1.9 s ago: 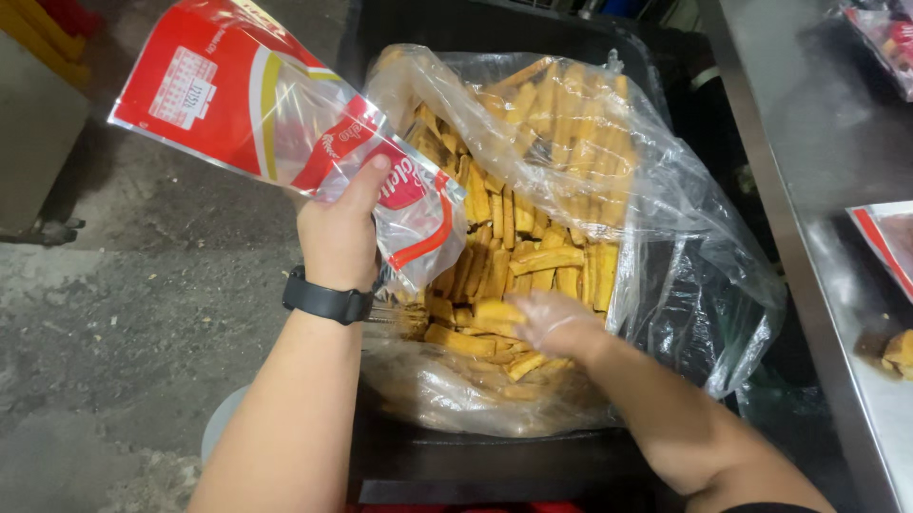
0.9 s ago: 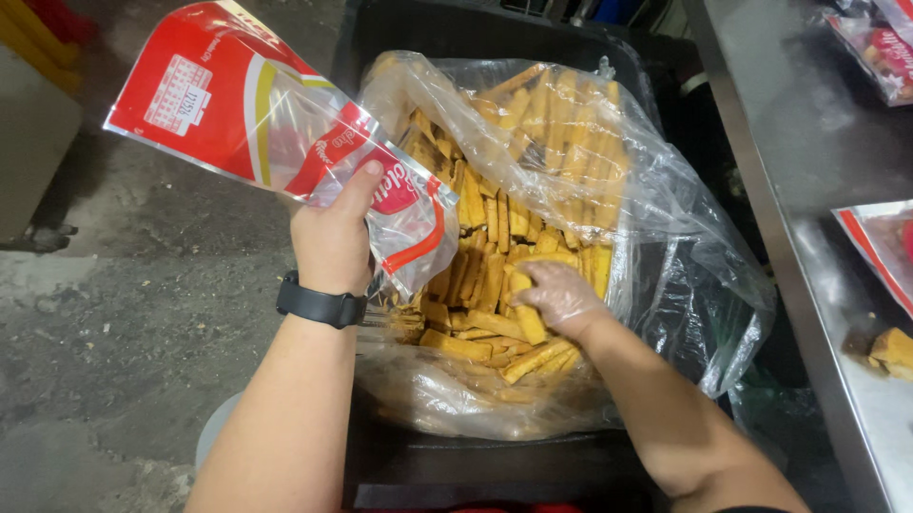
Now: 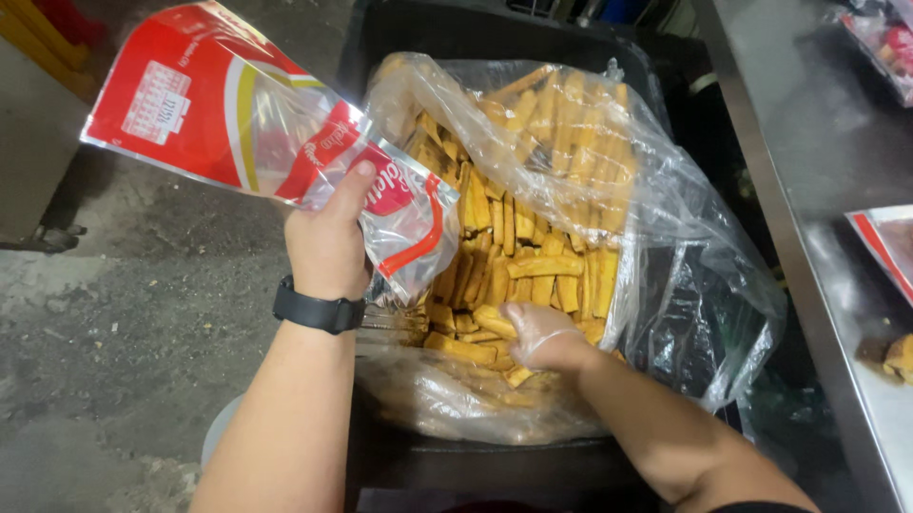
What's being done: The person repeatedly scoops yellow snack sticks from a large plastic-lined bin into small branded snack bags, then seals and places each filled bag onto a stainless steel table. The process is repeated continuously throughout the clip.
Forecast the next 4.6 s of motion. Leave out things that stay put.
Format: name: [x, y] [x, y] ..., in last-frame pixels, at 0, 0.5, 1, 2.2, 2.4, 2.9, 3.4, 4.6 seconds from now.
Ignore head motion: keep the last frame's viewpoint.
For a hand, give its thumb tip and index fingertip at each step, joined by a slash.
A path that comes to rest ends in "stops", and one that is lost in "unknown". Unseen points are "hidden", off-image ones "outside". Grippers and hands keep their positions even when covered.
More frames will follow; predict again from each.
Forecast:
red and clear Manolette snack bag: [278, 135] [288, 140] [291, 144] [333, 172] [342, 174] [410, 159] [398, 174] [455, 187]
bunch of yellow snack sticks: [499, 322] [555, 250] [540, 276] [530, 298] [530, 274] [505, 262] [495, 256] [430, 191]
left hand: [365, 172]/[341, 141] [373, 176]/[356, 148] [376, 181]/[358, 153] [349, 160]/[372, 137] [339, 162]/[379, 138] [468, 228]/[466, 178] [459, 219]/[449, 191] [459, 212]/[449, 163]
right hand: [508, 344]/[502, 309] [554, 279]/[551, 231] [543, 303]/[546, 261] [540, 320]/[536, 276] [523, 306]/[542, 249] [492, 323]/[485, 241] [525, 300]/[528, 228] [527, 282]/[523, 233]

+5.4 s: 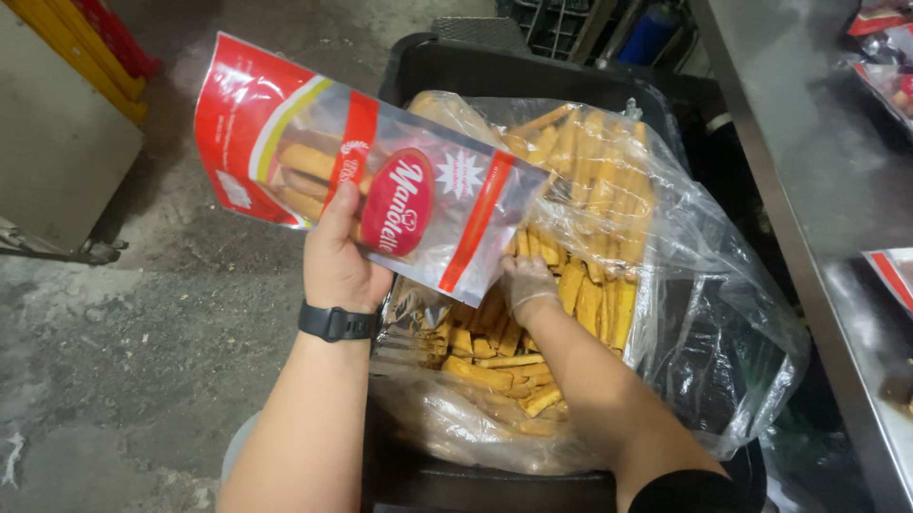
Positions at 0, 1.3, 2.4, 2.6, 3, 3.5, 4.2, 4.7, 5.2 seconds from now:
red and clear Manolette snack bag: [364, 171] [372, 173] [458, 211] [469, 203] [471, 214] [499, 230] [543, 259] [535, 371] [536, 313]
bunch of yellow snack sticks: [321, 174] [330, 173] [427, 212] [430, 214] [430, 219] [465, 228] [501, 232] hidden hidden
bunch of yellow snack sticks: [531, 254] [532, 326] [568, 286] [602, 271] [574, 286] [546, 268] hidden hidden hidden
left hand: [343, 184]/[359, 165] [360, 188]/[360, 164] [456, 230]/[454, 198] [469, 243]/[461, 193] [451, 236]/[447, 191] [494, 260]/[495, 218] [544, 302]/[540, 310] [537, 381]/[542, 312] [514, 327]/[525, 293]
right hand: [513, 295]/[507, 272] [546, 325]/[540, 294] [565, 313]/[583, 258] [639, 305]/[609, 236] [618, 321]/[588, 252] [593, 292]/[591, 261] [641, 271]/[612, 265] [590, 330]/[580, 314] [651, 310]/[681, 223]

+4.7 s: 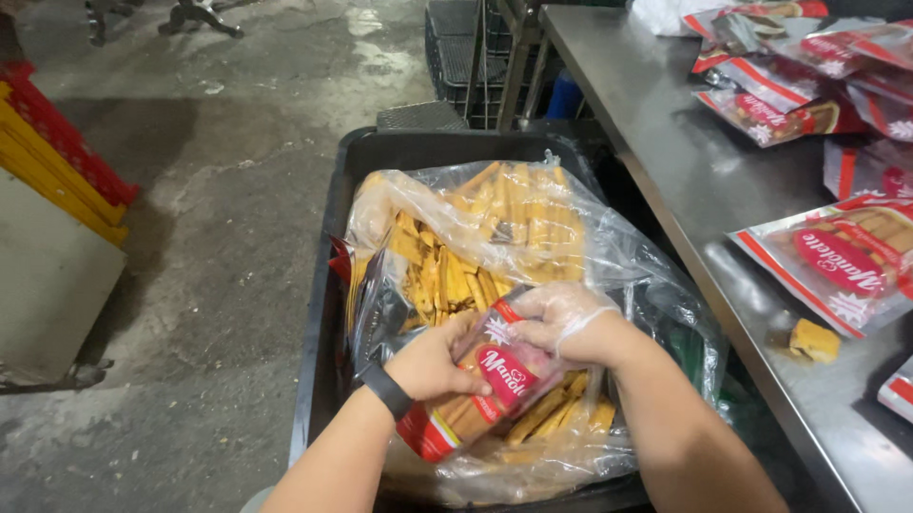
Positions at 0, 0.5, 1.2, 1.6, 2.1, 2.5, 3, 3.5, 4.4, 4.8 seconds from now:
red and clear Manolette snack bag: [482, 379] [474, 333] [457, 352] [439, 346] [443, 357] [440, 370] [450, 381] [450, 386] [430, 337] [664, 76]
left hand: [487, 387]/[483, 329] [460, 346]/[466, 316] [458, 325]/[464, 316] [435, 303]/[436, 309] [441, 313]/[448, 312] [454, 325]/[458, 327] [459, 335]/[461, 333] [465, 333]/[461, 333] [377, 276]/[371, 264] [379, 280]/[364, 258]
right hand: [515, 332]/[508, 322] [569, 307]/[577, 233] [524, 328]/[518, 315] [510, 335]/[512, 329] [509, 344]/[508, 333] [506, 341]/[504, 338] [490, 349]/[486, 341] [473, 344]/[483, 347] [486, 294]/[484, 294] [716, 120]/[696, 135]

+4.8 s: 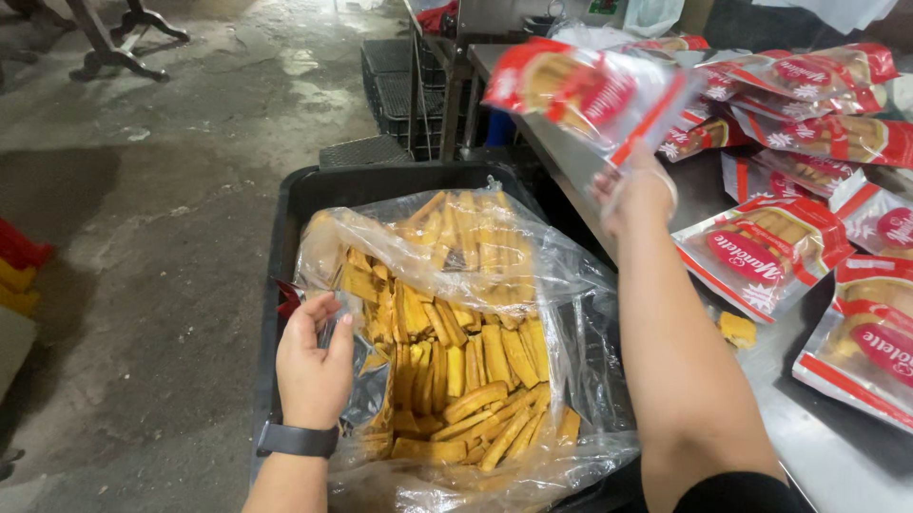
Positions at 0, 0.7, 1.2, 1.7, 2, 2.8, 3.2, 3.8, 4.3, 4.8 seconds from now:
red and clear Manolette snack bag: [592, 97] [604, 122] stops
red and clear Manolette snack bag: hidden [349, 343] [341, 342] [467, 401] [487, 334] [446, 351] [437, 355] [441, 357] [431, 334] [432, 336]
left hand: [347, 319]/[330, 300] [354, 365]/[333, 345] [347, 355]/[337, 353] [452, 370]/[449, 368] [424, 361]/[426, 368] [484, 388]/[477, 389] [464, 373]/[454, 380] [470, 378]/[467, 383] [457, 368]/[448, 385] [448, 360]/[436, 375]
right hand: [640, 136]/[625, 150] [503, 398]/[502, 374] [503, 385]/[501, 363] [471, 371]/[476, 359] [533, 292]/[527, 290] [470, 360]/[471, 371] [469, 374]/[468, 373] [471, 371]/[482, 375] [474, 350]/[484, 349] [455, 363]/[441, 349]

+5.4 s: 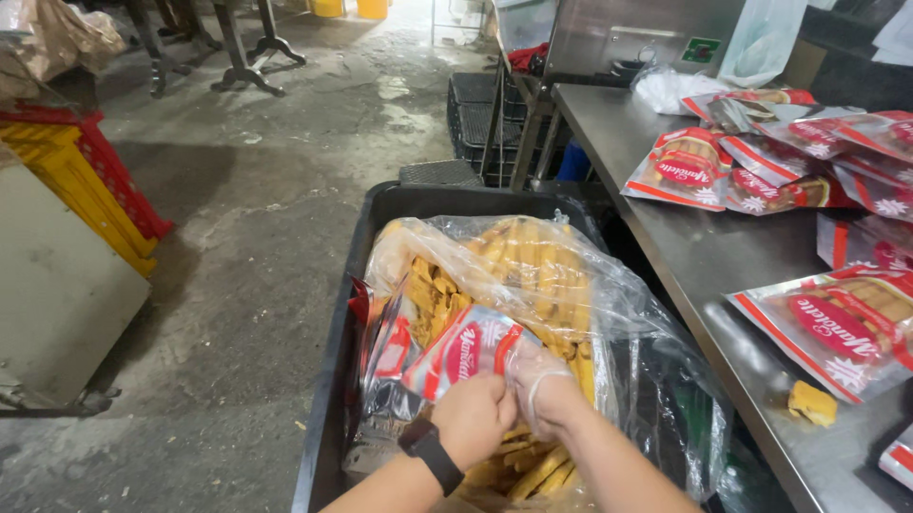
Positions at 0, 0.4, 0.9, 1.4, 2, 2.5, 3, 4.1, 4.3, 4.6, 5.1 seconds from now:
red and clear Manolette snack bag: [468, 356] [532, 374] [547, 416] [529, 369] [506, 331] [505, 273] [412, 294] [362, 286] stops
bunch of yellow snack sticks: hidden hidden hidden hidden hidden hidden hidden [437, 459] [434, 454] [434, 452] [452, 440]
left hand: [509, 392]/[497, 404] [549, 480]/[533, 481] [461, 347]/[456, 332] [432, 337]/[438, 340] [412, 319]/[420, 312] [375, 296]/[393, 289] [447, 349]/[431, 308] [396, 309]/[366, 285] stops
right hand: [492, 364]/[480, 350] [499, 340]/[484, 348] [515, 374]/[498, 370] [558, 357]/[530, 350] [605, 339]/[586, 344] [605, 322]/[578, 312] [479, 364]/[458, 343] [456, 469]/[441, 446] [454, 468]/[427, 430] [435, 465]/[422, 458] [463, 445]/[467, 435]

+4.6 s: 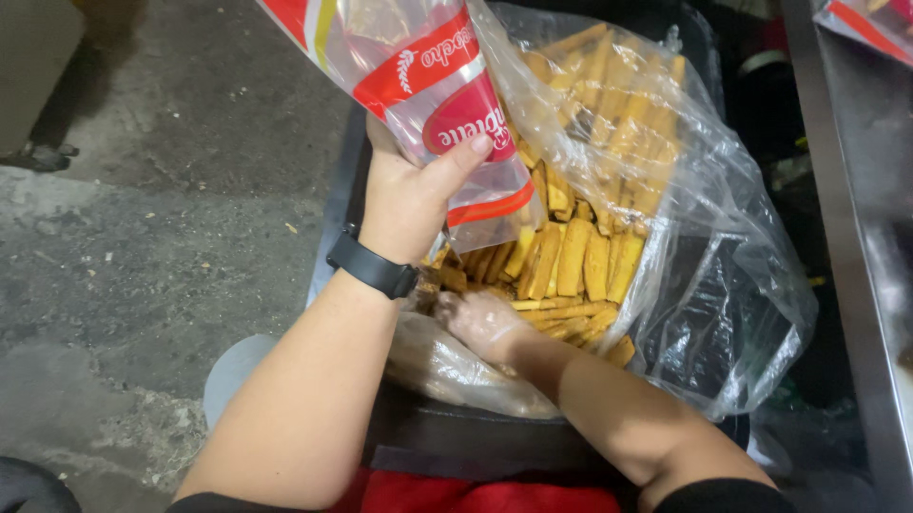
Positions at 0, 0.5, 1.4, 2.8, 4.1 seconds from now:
red and clear Manolette snack bag: [421, 83] [427, 88] [423, 80] [415, 77] [485, 93]
bunch of yellow snack sticks: [456, 306] [478, 297] [471, 320] [528, 255] [518, 181]
left hand: [482, 143]/[429, 79] [483, 141]/[430, 76] [486, 141]/[430, 73] [481, 151]/[486, 126] [574, 246]/[574, 200]
right hand: [457, 321]/[441, 309] [492, 307]/[494, 294] [482, 346]/[479, 317] [524, 311]/[532, 214] [574, 224]/[571, 181]

